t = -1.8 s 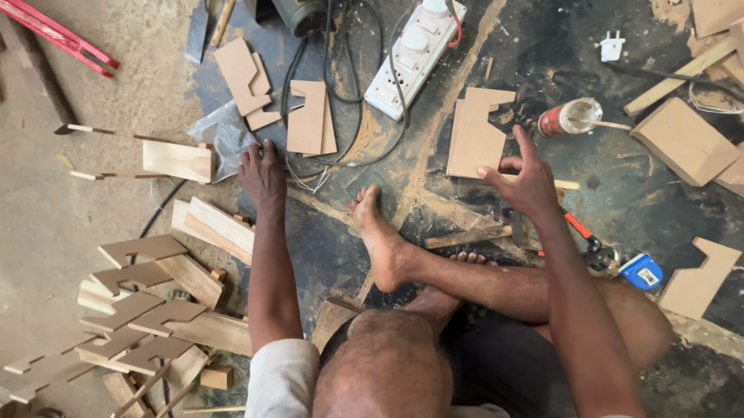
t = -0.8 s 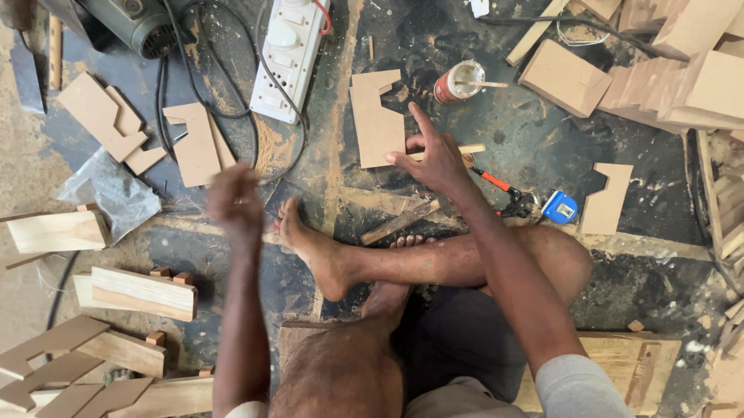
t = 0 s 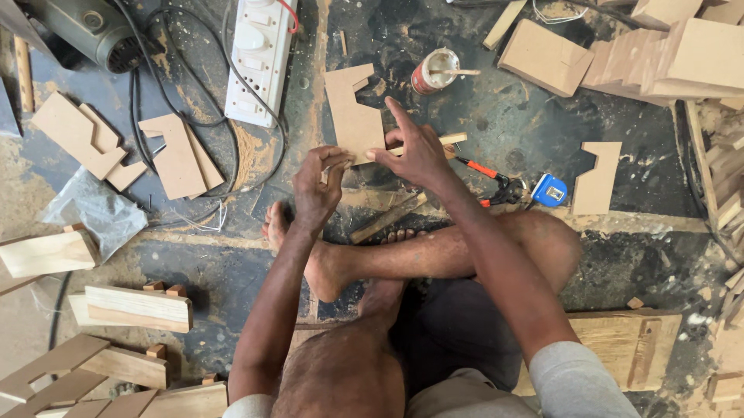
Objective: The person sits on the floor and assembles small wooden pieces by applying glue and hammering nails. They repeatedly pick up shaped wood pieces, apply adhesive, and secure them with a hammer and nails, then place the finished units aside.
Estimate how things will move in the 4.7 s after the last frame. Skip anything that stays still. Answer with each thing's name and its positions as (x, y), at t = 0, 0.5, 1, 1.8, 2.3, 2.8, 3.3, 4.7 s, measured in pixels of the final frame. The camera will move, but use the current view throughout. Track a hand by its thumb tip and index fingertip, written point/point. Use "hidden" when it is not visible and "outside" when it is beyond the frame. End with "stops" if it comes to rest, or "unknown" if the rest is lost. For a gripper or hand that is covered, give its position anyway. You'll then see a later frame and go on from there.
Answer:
hammer with wooden handle: (395, 214) (395, 214) (395, 214) (395, 214) (404, 219) (411, 221) (376, 197) (361, 182)
left hand: (343, 163)/(337, 150) (337, 157)/(332, 148) (346, 160)/(351, 154) (345, 158)/(348, 155) (346, 160)/(339, 155) (345, 163)/(339, 154) (344, 165)/(336, 153) (341, 156)/(337, 142)
right hand: (370, 156)/(392, 95) (365, 152)/(388, 90) (371, 153)/(392, 90) (393, 208)/(424, 171) (417, 203)/(470, 164) (422, 220)/(409, 206) (405, 219)/(409, 178) (399, 199)/(397, 164)

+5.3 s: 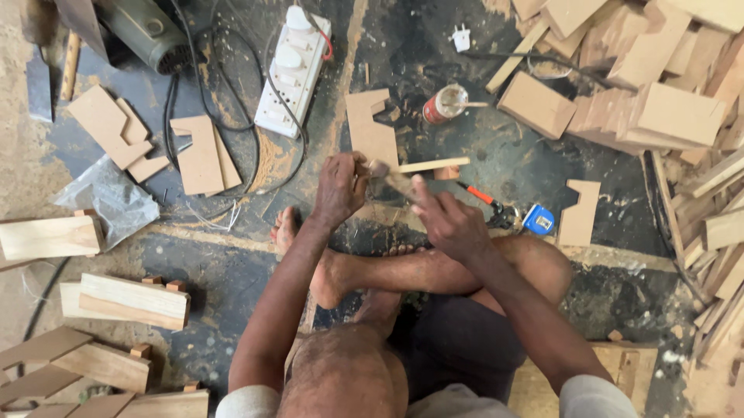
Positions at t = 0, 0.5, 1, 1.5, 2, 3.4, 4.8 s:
hammer with wooden handle: (401, 185) (415, 147) (402, 137) (401, 135) (400, 134) (397, 131) (395, 187)
left hand: (361, 174)/(361, 160) (362, 175)/(359, 164) (365, 189)/(363, 165) (360, 178)/(365, 164) (359, 178)/(363, 167) (368, 158)/(361, 144) (365, 163)/(356, 156)
right hand: (415, 210)/(418, 178) (405, 180)/(422, 154) (387, 169)/(408, 148) (385, 169)/(405, 148) (385, 168)/(403, 149) (383, 165)/(400, 145) (408, 211)/(405, 185)

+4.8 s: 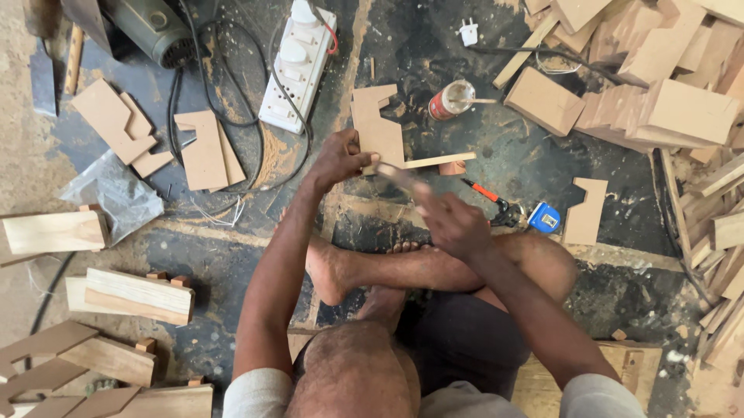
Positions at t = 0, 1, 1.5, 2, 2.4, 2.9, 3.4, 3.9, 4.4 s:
hammer with wooden handle: (407, 183) (416, 177) (403, 186) (407, 175) (413, 179) (395, 176) (414, 140) (413, 136) (415, 130)
right hand: (419, 208)/(417, 182) (424, 207)/(430, 177) (416, 212)/(410, 182) (419, 205)/(423, 174) (421, 206)/(428, 178) (412, 210)/(406, 180) (397, 185)/(439, 131) (403, 167)/(434, 119) (402, 157)/(438, 116)

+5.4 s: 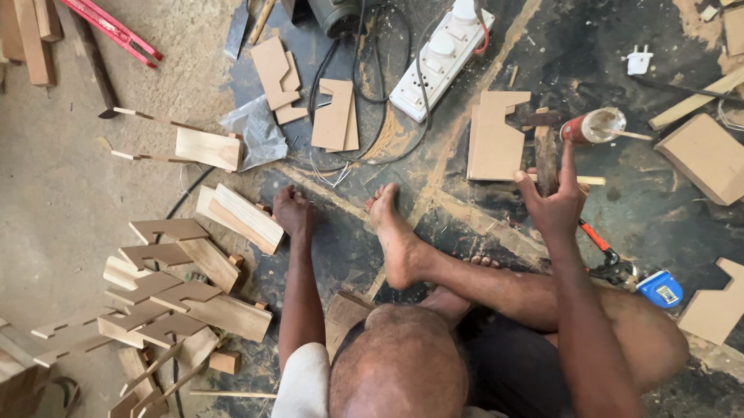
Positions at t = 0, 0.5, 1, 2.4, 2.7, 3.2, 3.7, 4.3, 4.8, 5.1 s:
hammer with wooden handle: (545, 151) (542, 149) (535, 156) (533, 157) (534, 158) (532, 159) (537, 156) (526, 199) (543, 195) (535, 194)
left hand: (296, 188)/(292, 182) (288, 143)/(286, 131) (286, 147)/(278, 147) (491, 179)/(489, 180) (489, 178)/(490, 180) (490, 179)/(492, 182) (489, 177)/(499, 177) (492, 178)/(493, 170) stops
right hand: (519, 174)/(569, 138) (517, 175)/(566, 138) (512, 182)/(564, 148) (511, 181)/(564, 149) (510, 181)/(565, 149) (509, 183)/(563, 151) (525, 181)/(556, 154) (531, 236)/(541, 201) (542, 230)/(564, 198) (534, 230)/(555, 195)

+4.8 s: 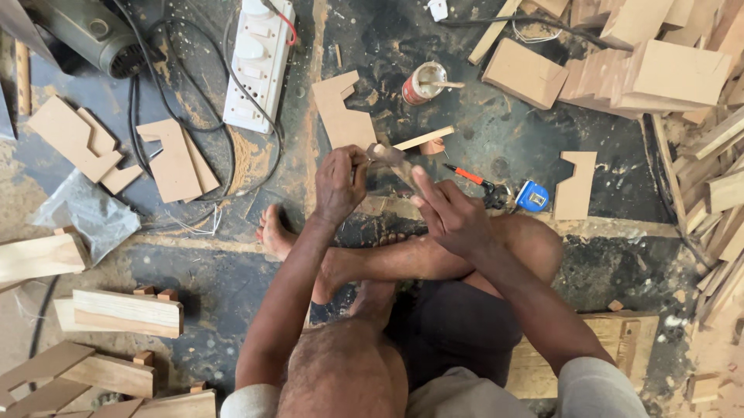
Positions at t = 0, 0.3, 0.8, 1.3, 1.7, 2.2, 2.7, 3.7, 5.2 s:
hammer with wooden handle: (401, 168) (398, 167) (397, 167) (394, 168) (388, 131) (386, 134) (388, 134) (405, 165) (402, 164)
left hand: (362, 162)/(358, 155) (363, 160)/(359, 153) (362, 161)/(360, 152) (361, 160)/(358, 145) (351, 168)/(351, 141) (370, 148)/(345, 124) (368, 146)/(348, 126) stops
right hand: (416, 199)/(417, 166) (413, 199)/(414, 162) (413, 198)/(412, 163) (416, 202)/(409, 168) (381, 170)/(409, 115) (376, 165)/(404, 115) (380, 161)/(401, 116) (417, 196)/(419, 164) (417, 195)/(420, 162)

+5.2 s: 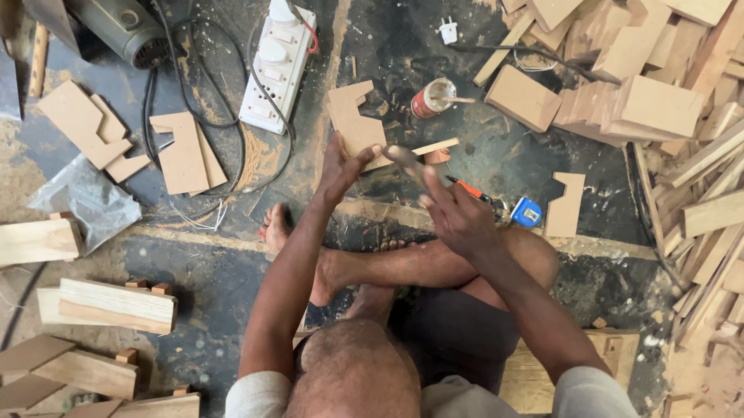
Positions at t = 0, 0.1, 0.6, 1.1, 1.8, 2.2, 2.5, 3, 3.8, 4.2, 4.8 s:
wooden stand with notched side panels: (364, 134) (364, 134) (362, 132) (362, 132) (362, 132) (362, 132) (363, 133) (363, 131) (380, 143) (417, 164) (434, 176)
hammer with wooden handle: (413, 168) (426, 181) (398, 179) (415, 168) (417, 169) (420, 177) (423, 170) (406, 167) (411, 205) hidden hidden
left hand: (376, 148)/(358, 133) (377, 148)/(358, 130) (374, 147)/(358, 134) (375, 146)/(358, 133) (374, 147)/(362, 134) (374, 145)/(362, 133) (373, 146)/(361, 137) (372, 145)/(361, 129) (343, 138)/(347, 133) (361, 180)/(376, 167) (373, 195)/(386, 185)
right hand: (424, 199)/(431, 167) (424, 202)/(434, 173) (419, 207)/(412, 176) (426, 196)/(432, 166) (425, 197)/(433, 167) (421, 203)/(429, 173) (423, 199)/(438, 169) (414, 202)/(420, 170) (419, 226)/(429, 213) (415, 204)/(472, 157) (417, 198)/(454, 161)

